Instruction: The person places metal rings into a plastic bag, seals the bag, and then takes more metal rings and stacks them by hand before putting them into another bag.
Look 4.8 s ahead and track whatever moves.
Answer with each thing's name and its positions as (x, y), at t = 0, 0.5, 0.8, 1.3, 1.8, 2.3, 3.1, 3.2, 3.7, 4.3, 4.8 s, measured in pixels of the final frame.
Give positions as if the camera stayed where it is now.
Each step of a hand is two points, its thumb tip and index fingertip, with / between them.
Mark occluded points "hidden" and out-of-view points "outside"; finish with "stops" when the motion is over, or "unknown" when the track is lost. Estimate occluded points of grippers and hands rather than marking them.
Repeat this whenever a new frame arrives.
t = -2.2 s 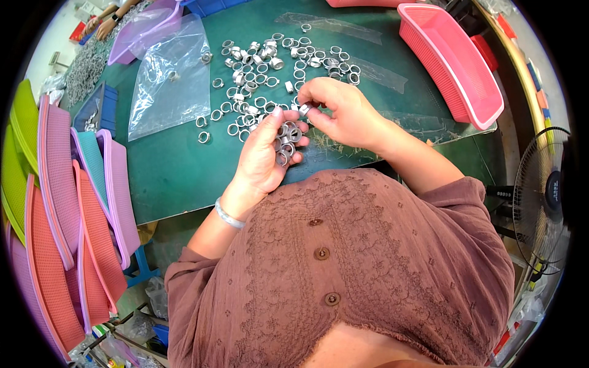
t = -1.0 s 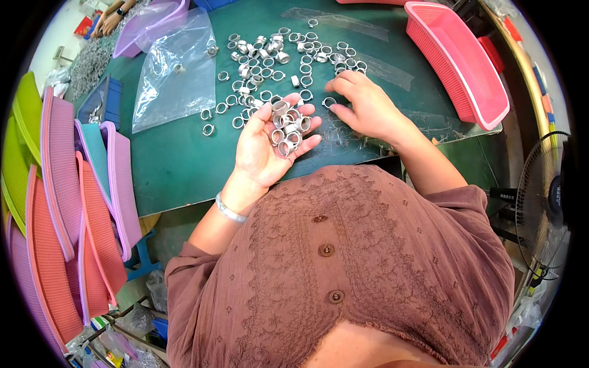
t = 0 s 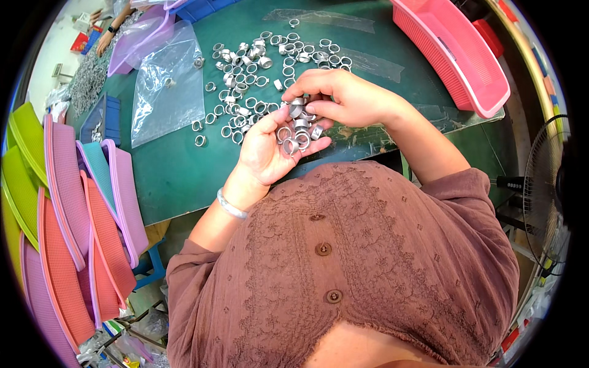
first handful of metal rings: (297, 132) (299, 136) (295, 133) (298, 134) (300, 132) (287, 135) (194, 152) (189, 153) (188, 143) (185, 131) (184, 133)
left hand: (280, 104)/(308, 101) (282, 104)/(315, 105) (283, 108)/(313, 101) (289, 120)/(311, 100) (280, 127)/(311, 100) (255, 97)/(294, 94) (165, 142)/(170, 135) (160, 143)/(165, 138) (158, 130)/(162, 127) (163, 116)/(166, 114) (163, 118)/(167, 114)
right hand: (311, 108)/(289, 97) (300, 108)/(294, 105) (304, 91)/(304, 95) (308, 103)/(306, 101) (312, 111)/(310, 107) (292, 130)/(276, 125) (187, 73)/(175, 71) (182, 84)/(172, 84) (194, 55)/(201, 51) (194, 30)/(189, 30) (181, 39)/(180, 42)

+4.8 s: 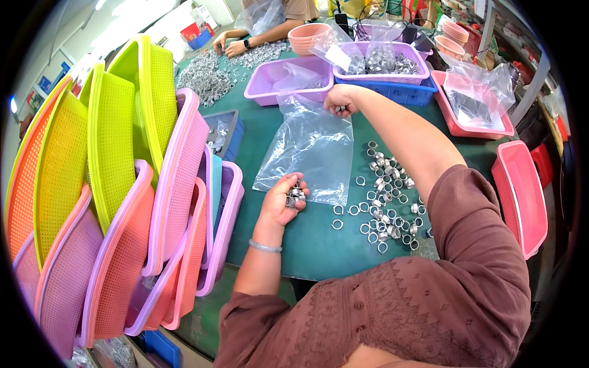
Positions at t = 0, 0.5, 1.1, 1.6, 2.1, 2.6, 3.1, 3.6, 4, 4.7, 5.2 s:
clear plastic bag: (308, 155) (304, 155) (279, 172) (272, 166) (273, 177) (265, 168) stops
first handful of metal rings: (294, 195) (296, 192) (247, 113) (280, 183) (275, 195) stops
second handful of metal rings: (340, 109) (318, 118) hidden hidden (354, 169) (374, 225) (381, 224) (388, 231) (387, 226) (386, 230) (389, 232)
left hand: (293, 176)/(297, 175) (294, 176)/(298, 175) (261, 92)/(264, 98) (263, 141)/(255, 104) (290, 154)/(284, 139) (344, 201)/(377, 202) (364, 210)/(384, 203) (379, 219)/(388, 206) (383, 219)/(388, 211) (382, 225)/(390, 213) (390, 235)/(388, 202)
right hand: (328, 108)/(323, 109) (306, 119)/(307, 121) (291, 142)/(278, 135) (315, 146)/(306, 138) (347, 171)/(332, 161) (369, 232)/(363, 220) (390, 236)/(387, 211) (391, 240)/(390, 226) (392, 239)/(397, 230) (418, 204)/(408, 190) (393, 239)/(391, 227)

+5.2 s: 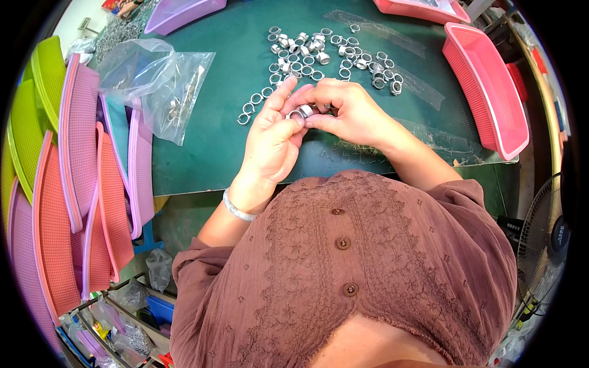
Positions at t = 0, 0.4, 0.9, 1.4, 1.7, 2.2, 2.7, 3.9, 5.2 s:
second handful of metal rings: (300, 114) (298, 117) (297, 116) (270, 116) (252, 137) (260, 155) (290, 153) (314, 162) (305, 156)
silver metal ring: hidden hidden hidden hidden hidden (364, 110) (364, 110) (364, 110) (328, 124)
left hand: (300, 118)/(295, 81) (303, 125)/(289, 75) (294, 122)/(267, 64) (255, 85)/(294, 77) (246, 107)/(262, 104) (261, 127)/(271, 124) (284, 120)/(307, 125) (319, 132)/(332, 138) (311, 127)/(322, 123)
right hand: (309, 123)/(300, 107) (312, 120)/(309, 107) (316, 113)/(306, 98) (286, 117)/(277, 109) (301, 113)/(298, 102) (297, 141)/(295, 124) (320, 125)/(309, 105) (333, 148)/(328, 133) (332, 129)/(331, 129)

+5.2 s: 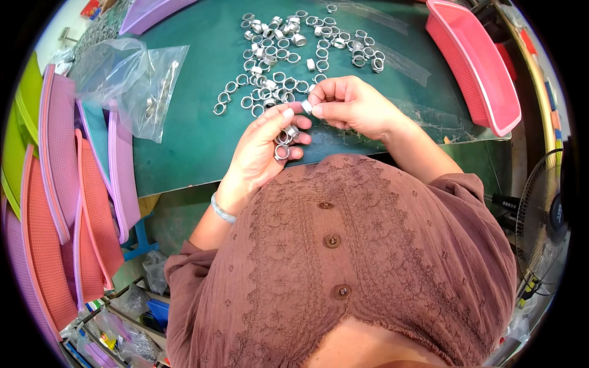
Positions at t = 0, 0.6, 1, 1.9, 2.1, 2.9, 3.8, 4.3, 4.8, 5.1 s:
second handful of metal rings: (285, 142) (283, 134) (285, 140) (286, 130) (284, 135) (294, 130) (292, 133) (301, 137) (292, 134) (294, 130)
silver metal ring: (320, 79) (320, 79) (320, 79) (320, 79) (321, 80) (308, 95) hidden hidden hidden hidden
left hand: (288, 110)/(301, 106) (274, 110)/(291, 107) (289, 114)/(295, 108) (283, 106)/(290, 111) (280, 109)/(285, 108) (290, 95)/(303, 99) (295, 114)/(301, 100) (299, 107)/(312, 105) (288, 106)/(303, 100) (292, 101)/(305, 99)
right hand: (311, 111)/(310, 112) (325, 89)/(315, 78) (314, 103)/(314, 93) (333, 84)/(325, 75) (333, 82)/(324, 76) (317, 104)/(308, 96) (344, 101)/(337, 86) (320, 100)/(313, 80) (314, 72)/(306, 59) (320, 68)/(302, 63)

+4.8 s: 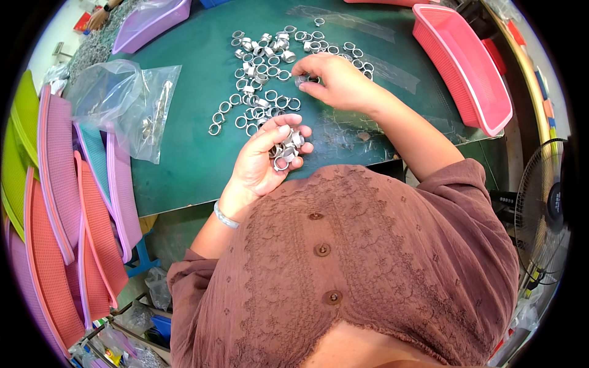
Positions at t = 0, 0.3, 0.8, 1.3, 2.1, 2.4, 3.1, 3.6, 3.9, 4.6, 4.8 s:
second handful of metal rings: (286, 151) (288, 148) (289, 148) (288, 146) (280, 131) (280, 131) (280, 132) (280, 132) (270, 140) (255, 121) (253, 122)
silver metal ring: (301, 80) (303, 88) (311, 88) hidden hidden hidden hidden hidden hidden hidden hidden
left hand: (282, 124)/(296, 117) (285, 119)/(297, 116) (280, 116)/(301, 117) (269, 114)/(300, 116) (238, 110)/(278, 93) (233, 112)/(277, 93) (232, 111)/(281, 94) (232, 111)/(281, 93) (226, 113)/(275, 94) (202, 113)/(250, 84) (200, 113)/(248, 84)
right hand: (305, 88)/(297, 75) (310, 86)/(293, 81) (322, 78)/(305, 86) (323, 89)/(314, 79) (313, 112)/(303, 99) (308, 136)/(299, 108) (306, 135)/(292, 106) (306, 137)/(293, 110) (286, 160)/(261, 144) (274, 325)/(255, 316) (292, 310)/(265, 306)

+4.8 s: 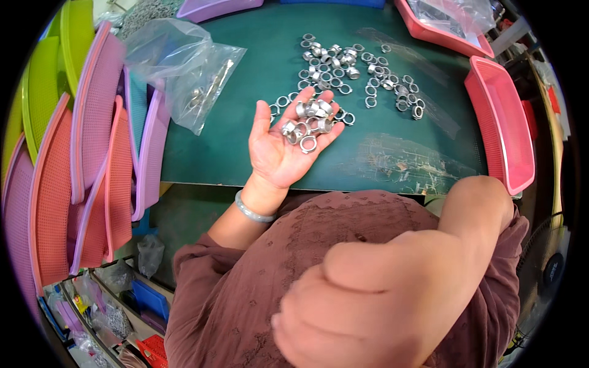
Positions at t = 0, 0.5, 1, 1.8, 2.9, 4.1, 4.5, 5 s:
second handful of metal rings: (309, 123) (301, 129) (305, 129) hidden (330, 133) (327, 139) (327, 139) (327, 132)
right hand: (318, 305)/(301, 294) (357, 128)/(355, 115) (369, 106)/(365, 95) (369, 104)/(364, 95) (349, 124)/(342, 105) (336, 159)/(324, 121) (337, 157)/(326, 116) (351, 129)/(342, 104)

